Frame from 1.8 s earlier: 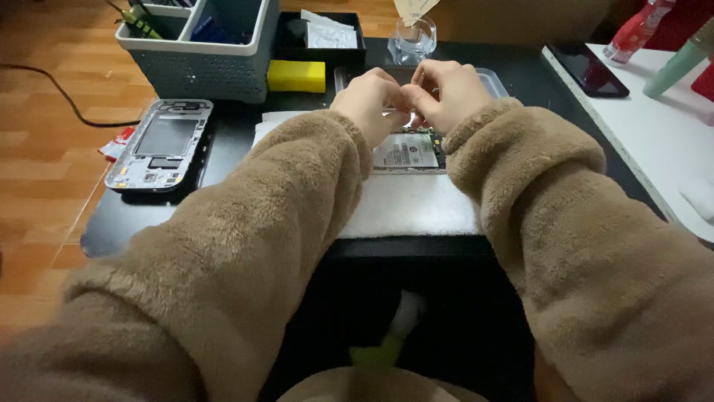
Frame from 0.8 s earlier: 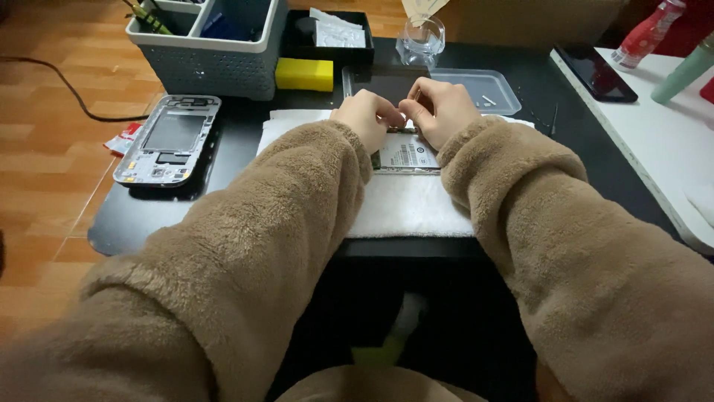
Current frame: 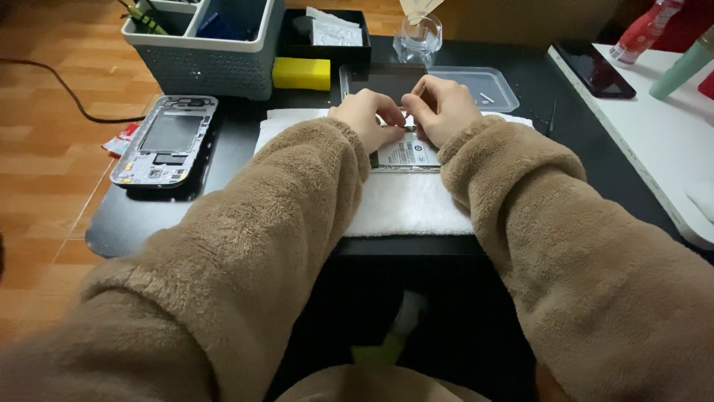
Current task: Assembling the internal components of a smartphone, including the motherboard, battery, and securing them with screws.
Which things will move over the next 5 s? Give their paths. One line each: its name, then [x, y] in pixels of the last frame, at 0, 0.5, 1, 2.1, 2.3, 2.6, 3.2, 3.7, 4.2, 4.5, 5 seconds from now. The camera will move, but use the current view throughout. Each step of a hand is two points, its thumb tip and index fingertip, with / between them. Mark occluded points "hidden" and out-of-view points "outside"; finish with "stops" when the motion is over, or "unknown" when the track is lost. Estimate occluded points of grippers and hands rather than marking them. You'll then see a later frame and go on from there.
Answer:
small silver screwdriver: [416, 99] [423, 99] [433, 101] [431, 98] [434, 97] [437, 93] stops
left hand: [402, 135]/[406, 124] [401, 129]/[405, 123] [407, 131]/[407, 131] [408, 123]/[407, 115] [405, 113]/[402, 102] [410, 108]/[410, 100] [409, 110]/[413, 95] [416, 111]/[422, 90] [418, 108]/[423, 91] [418, 105]/[419, 88] [417, 108]/[419, 101]
right hand: [402, 96]/[410, 110] [406, 91]/[415, 110] [427, 88]/[425, 104] [422, 86]/[424, 106] [426, 84]/[426, 103] [431, 76]/[431, 95] [431, 80]/[432, 95] [431, 76]/[431, 92] [438, 77]/[433, 90] [438, 75]/[433, 88] [425, 79]/[429, 94]

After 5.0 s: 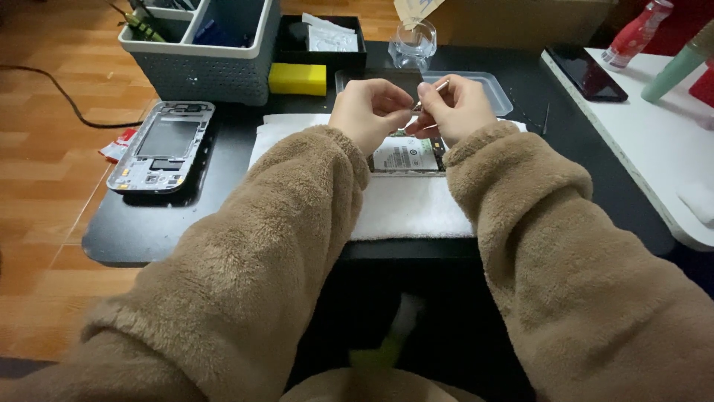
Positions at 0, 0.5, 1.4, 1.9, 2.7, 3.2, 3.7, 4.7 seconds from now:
small silver screwdriver: [431, 95] [423, 83] [407, 101] [406, 99] [416, 88] [413, 91] [405, 102] [404, 106]
left hand: [411, 114]/[413, 107] [407, 110]/[407, 96] [368, 127]/[387, 102] [395, 127]/[386, 101] [406, 110]/[391, 86] [403, 118]/[399, 106] [387, 134]/[390, 117] [384, 136]/[389, 118]
right hand: [419, 85]/[423, 99] [410, 83]/[412, 90] [397, 104]/[404, 113] [395, 96]/[401, 109] [405, 82]/[409, 91] [401, 88]/[407, 100] [397, 102]/[400, 113] [389, 104]/[396, 114]

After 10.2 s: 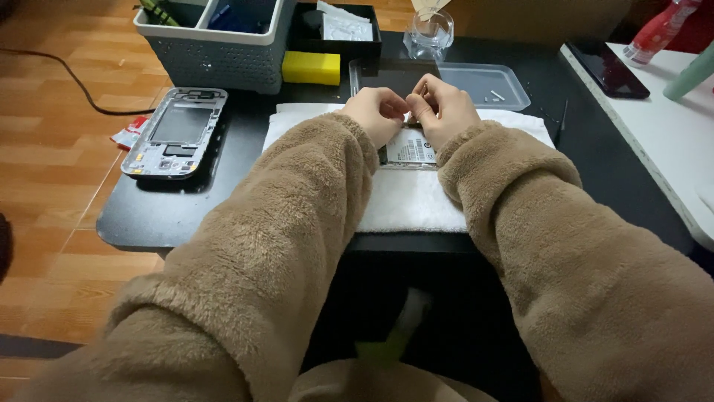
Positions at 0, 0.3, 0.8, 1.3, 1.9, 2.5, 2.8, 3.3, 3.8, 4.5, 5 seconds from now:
small silver screwdriver: [419, 98] [420, 98] [420, 103] [429, 99] [436, 98] [462, 81] [458, 87] [450, 86] [441, 85] [446, 78] [452, 64]
left hand: [399, 124]/[407, 111] [399, 128]/[407, 113] [397, 127]/[410, 120] [415, 135]/[416, 122] [406, 129]/[407, 123] [423, 114]/[424, 112] [432, 93]/[408, 94] [428, 75]/[405, 74] [423, 77]/[400, 76] [429, 69]/[414, 61] [422, 69]/[418, 72]
right hand: [406, 94]/[411, 105] [407, 94]/[412, 106] [408, 99]/[413, 110] [417, 95]/[420, 108] [429, 86]/[425, 107] [461, 65]/[452, 85] [454, 73]/[456, 83] [457, 70]/[447, 89] [447, 66]/[437, 88] [454, 61]/[434, 81] [450, 46]/[445, 64]

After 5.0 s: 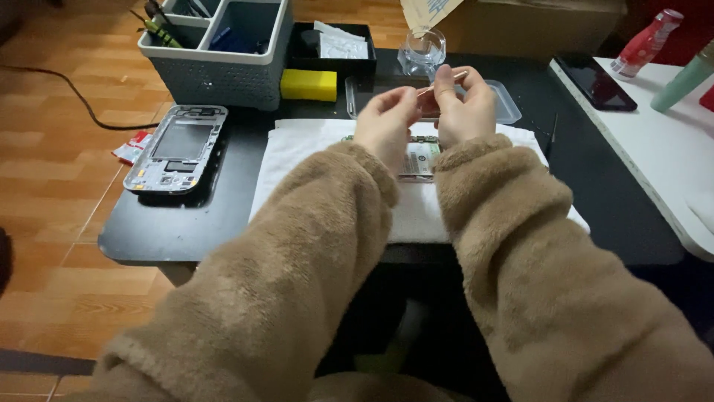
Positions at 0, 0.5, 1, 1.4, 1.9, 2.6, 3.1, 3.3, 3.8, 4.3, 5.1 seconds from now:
small silver screwdriver: [444, 83] [411, 107] [412, 109] [415, 111] [449, 122] [470, 127] [463, 119] [462, 117] [464, 115] [465, 105] [452, 109]
left hand: [415, 88]/[412, 90] [392, 130]/[396, 126] [396, 132]/[398, 128] [396, 132]/[398, 128] [395, 143]/[401, 136] [424, 135]/[422, 132] [443, 118]/[422, 101] [445, 120]/[427, 105] [441, 114]/[422, 107] [440, 104]/[425, 95] [427, 120]/[423, 107]
right hand: [442, 66]/[437, 83] [400, 111]/[405, 122] [398, 115]/[402, 122] [397, 108]/[403, 120] [427, 127]/[431, 133] [464, 114]/[461, 127] [470, 107]/[461, 116] [467, 100]/[456, 115] [467, 97]/[456, 115] [476, 85]/[463, 104] [455, 90]/[447, 111]

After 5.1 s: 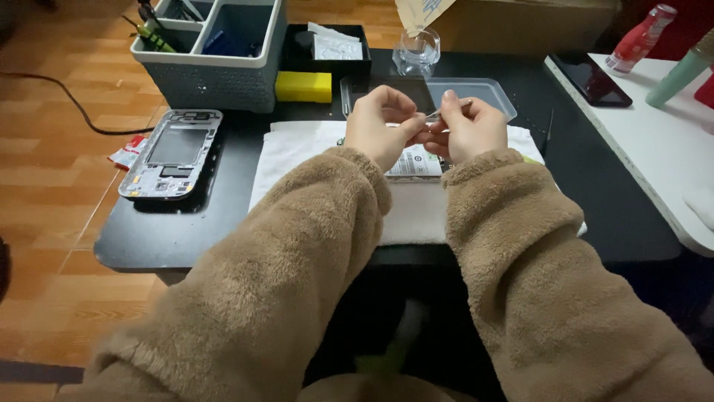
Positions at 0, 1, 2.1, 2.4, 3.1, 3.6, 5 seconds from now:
small silver screwdriver: [445, 109] [440, 100] [438, 105] [439, 115] [450, 133] [435, 123] [436, 135]
left hand: [421, 121]/[416, 107] [417, 118]/[416, 107] [406, 105]/[398, 98] [397, 127]/[391, 109] [402, 127]/[402, 115] [393, 112]/[393, 105] [426, 140]/[429, 146]
right hand: [447, 90]/[440, 111] [427, 88]/[436, 109] [435, 87]/[433, 112] [433, 97]/[435, 123] [458, 136]/[437, 134] [419, 126]/[411, 134] [429, 107]/[429, 138]

